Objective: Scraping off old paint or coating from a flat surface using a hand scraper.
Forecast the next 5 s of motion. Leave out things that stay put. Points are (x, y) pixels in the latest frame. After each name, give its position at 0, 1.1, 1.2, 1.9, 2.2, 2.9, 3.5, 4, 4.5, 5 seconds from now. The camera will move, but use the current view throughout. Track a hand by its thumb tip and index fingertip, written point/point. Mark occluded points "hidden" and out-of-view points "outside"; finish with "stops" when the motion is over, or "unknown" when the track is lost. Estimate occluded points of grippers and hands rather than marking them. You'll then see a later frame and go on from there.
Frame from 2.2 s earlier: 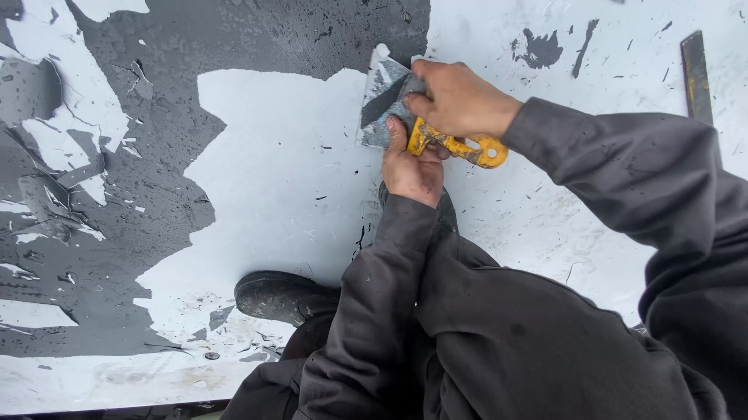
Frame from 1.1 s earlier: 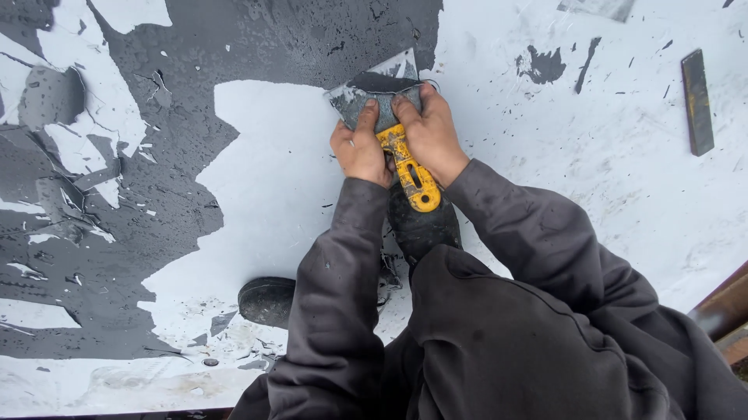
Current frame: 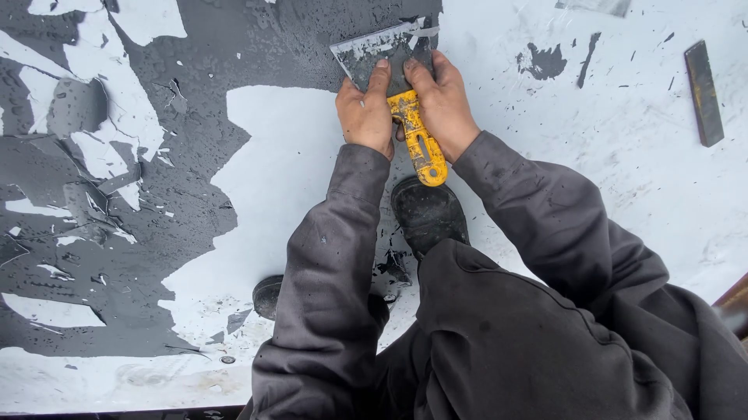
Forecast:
paint scraper with yellow handle: (401, 93) (504, 26) (515, 19) (384, 134) (370, 112) (345, 71) (264, 5) (371, 56) (321, 180) (271, 149)
left hand: (382, 66)/(382, 69) (351, 40)/(372, 37) (329, 103)/(345, 104) (359, 110)/(361, 115) (340, 88)/(346, 93) (312, 48)/(319, 41) outside (280, 156)/(291, 144) (302, 186)/(320, 182) (278, 159)/(299, 145)
right hand: (412, 63)/(406, 62) outside outside (376, 93)/(380, 80) (361, 77)/(362, 61) (327, 22)/(331, 17) outside (367, 17)/outside (345, 206)/(347, 190) (291, 173)/(285, 165)

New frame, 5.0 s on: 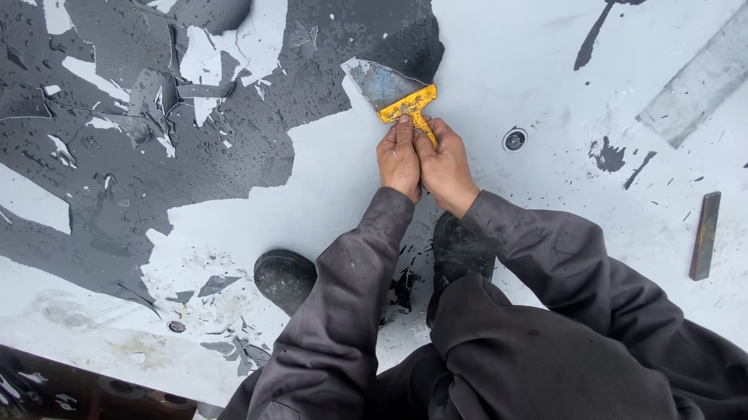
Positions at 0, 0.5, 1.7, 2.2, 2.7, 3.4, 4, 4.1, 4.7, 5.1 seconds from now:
paint scraper with yellow handle: (404, 100) (349, 59) hidden (544, 95) (445, 150) (326, 54) (371, 119) (385, 104) (480, 110) (482, 175)
left hand: (403, 112)/(422, 111) (346, 75)/(371, 78) (535, 153)/(536, 153) (487, 164)/(492, 167) (425, 157)/(438, 165) (315, 84)/(339, 92) (268, 193)/(269, 197) (242, 218)/(244, 201) (419, 294)/(451, 319) (441, 213)/(451, 203)
right hand: (418, 125)/(411, 118) (378, 95)/(369, 94) unknown

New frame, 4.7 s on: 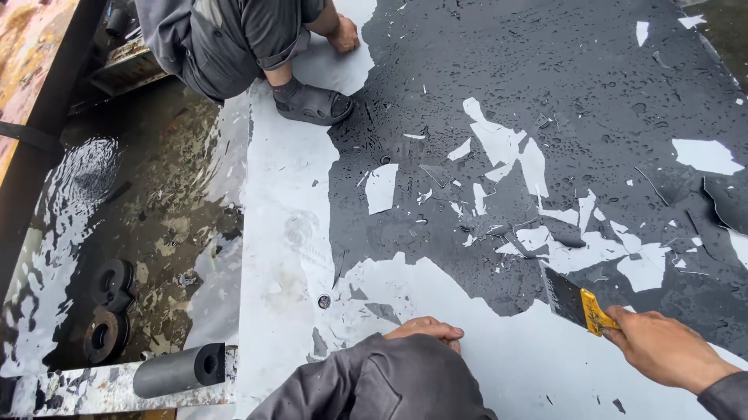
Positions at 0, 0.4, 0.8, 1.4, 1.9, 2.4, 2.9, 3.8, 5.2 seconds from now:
paint scraper with yellow handle: (587, 309) (549, 329) (472, 291) (485, 275) (490, 261) (484, 251) (490, 261) (496, 279) hidden
large sheet of dark grey coating: hidden hidden (490, 237) (490, 237) (490, 237) (486, 231) (483, 223) hidden hidden
left hand: (456, 327)/(454, 356) (505, 319)/(512, 327) (471, 289)/(471, 293) (481, 275)/(481, 275) (489, 255)/(486, 260) (452, 221)/(454, 230) (460, 215)/(456, 223) unknown
right hand: (610, 329)/(617, 312) (543, 351)/(535, 352) (465, 306)/(460, 308) (476, 287)/(470, 286) (484, 268)/(480, 264) (479, 259)/(471, 260) (487, 275)/(477, 276) (488, 292)/(480, 290) (595, 234)/(591, 251)

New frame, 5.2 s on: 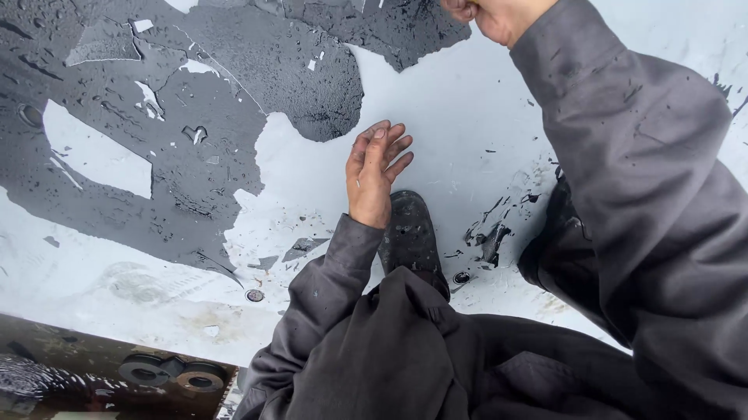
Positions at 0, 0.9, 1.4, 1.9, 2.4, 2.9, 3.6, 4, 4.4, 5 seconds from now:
paint scraper with yellow handle: hidden (339, 72) (286, 84) (249, 22) (334, 170) (188, 151) (285, 221) (239, 203) (198, 128) (285, 212)
left hand: (376, 137)/(386, 129) (320, 174)/(321, 166) (267, 148)/(237, 132) (244, 124)/(186, 101) (216, 174)/(210, 168) (244, 221)/(240, 213) (269, 236)/(283, 227) (228, 210)/(249, 208) (155, 135)/(178, 133) (266, 203)/(285, 201)
right hand: outside/(466, 6) (353, 89)/(352, 102) (291, 103)/(291, 112) (226, 6)/(233, 22) (349, 182)/(351, 192) (192, 166)/(200, 174) (287, 235)/(293, 240) (244, 219)/(250, 224) unknown

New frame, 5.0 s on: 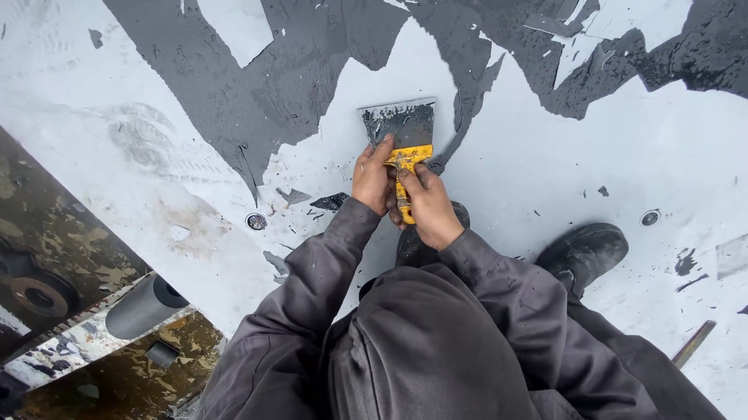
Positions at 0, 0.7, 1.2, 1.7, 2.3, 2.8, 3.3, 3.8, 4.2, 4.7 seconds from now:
paint scraper with yellow handle: (404, 152) (434, 43) (499, 189) (555, 55) (543, 151) (574, 95) (584, 144) (551, 140) (552, 144) (518, 149)
small dark grey paint flake: hidden hidden hidden hidden (562, 122) (586, 66) (600, 116) (563, 99) (564, 98) hidden
left hand: (391, 135)/(400, 144) (410, 29)/(426, 46) (458, 188)/(459, 205) (457, 178)/(469, 192) (534, 142)/(533, 153) (561, 87)/(558, 98) (529, 140)/(532, 147) (534, 119)/(509, 69) (535, 92)/(528, 72) outside
right hand: (409, 169)/(399, 174) (437, 59)/(428, 63) (500, 201)/(490, 208) (557, 60)/(539, 67) (540, 161)/(527, 165) (574, 108)/(559, 105) (569, 162)/(555, 160) (534, 174)/(532, 170) (536, 177)/(532, 170) (512, 176)/(505, 177)

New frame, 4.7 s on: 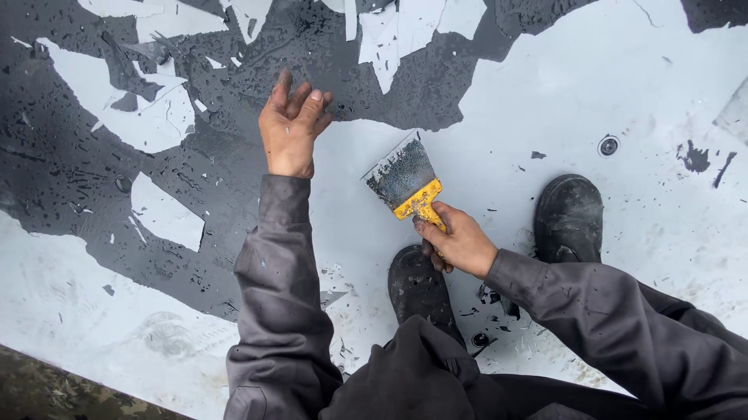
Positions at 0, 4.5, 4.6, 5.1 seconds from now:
paint scraper with yellow handle: (415, 195) hidden hidden outside

